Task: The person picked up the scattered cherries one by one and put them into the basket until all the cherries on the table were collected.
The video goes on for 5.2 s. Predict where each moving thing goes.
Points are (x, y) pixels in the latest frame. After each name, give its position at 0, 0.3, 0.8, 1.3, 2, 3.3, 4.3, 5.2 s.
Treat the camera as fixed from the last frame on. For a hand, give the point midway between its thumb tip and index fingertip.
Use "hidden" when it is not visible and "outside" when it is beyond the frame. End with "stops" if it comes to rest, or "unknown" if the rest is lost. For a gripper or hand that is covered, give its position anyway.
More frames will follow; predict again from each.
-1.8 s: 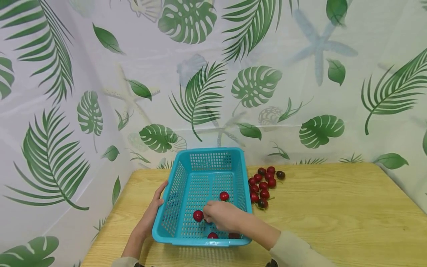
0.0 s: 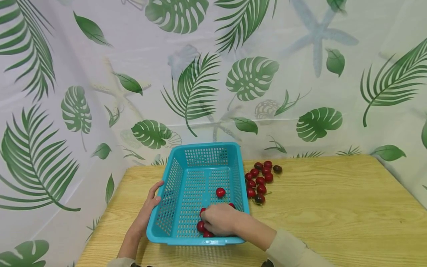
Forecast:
red cherry: (269, 178) (269, 178) (269, 178) (269, 178) hidden hidden (274, 182) (275, 184)
right hand: (215, 217) (213, 215) (208, 207) (212, 196) (256, 165) (268, 177) (276, 182) (281, 177)

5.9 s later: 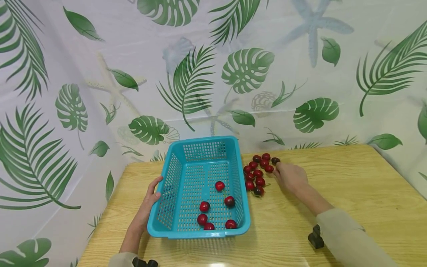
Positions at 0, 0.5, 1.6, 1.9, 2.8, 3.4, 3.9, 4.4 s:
red cherry: (269, 169) (252, 156) (203, 198) (200, 211) (211, 219) (215, 218) (218, 213) (221, 207)
right hand: (278, 171) (263, 162) (221, 192) (220, 204) (231, 211) (231, 211) (218, 203) (233, 172)

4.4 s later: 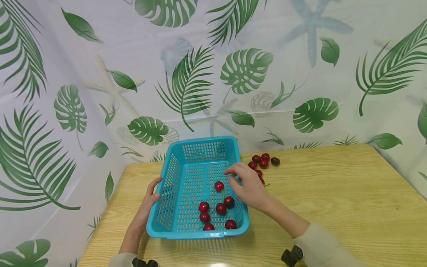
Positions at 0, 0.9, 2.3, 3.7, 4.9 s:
red cherry: (262, 181) hidden (263, 182) (268, 183) (276, 188)
right hand: (232, 174) (255, 177) (263, 178) (270, 182) (277, 183)

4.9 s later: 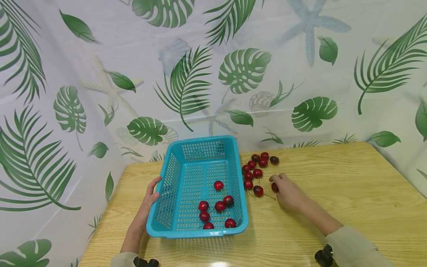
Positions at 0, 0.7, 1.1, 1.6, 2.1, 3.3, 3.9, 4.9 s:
red cherry: (275, 187) (276, 182) (264, 176) (226, 183) hidden hidden (220, 220) (220, 220)
right hand: (276, 182) (276, 169) (265, 164) (231, 176) (212, 198) (210, 197) (233, 175) (259, 191)

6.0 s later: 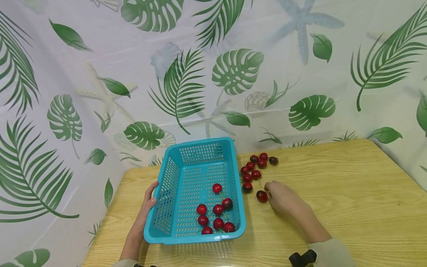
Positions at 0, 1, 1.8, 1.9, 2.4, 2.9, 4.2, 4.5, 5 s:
dark red cherry: (262, 196) (262, 195) (264, 194) (263, 195) (263, 197) (256, 174) (193, 219) (196, 228) (198, 229)
right hand: (270, 190) (274, 195) (277, 195) (278, 194) (280, 197) (270, 178) (219, 206) (220, 211) (221, 215)

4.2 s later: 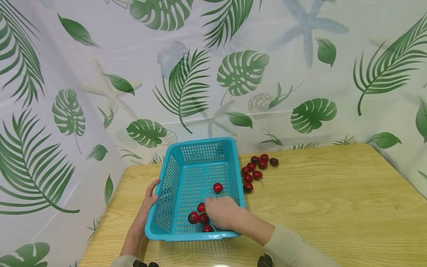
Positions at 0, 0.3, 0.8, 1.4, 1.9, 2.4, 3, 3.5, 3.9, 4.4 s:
dark red cherry: (193, 217) (197, 227) stops
right hand: (220, 206) (221, 211) (222, 215) (215, 211) (212, 208) (207, 201) (223, 185) (243, 174) (257, 174) (256, 185)

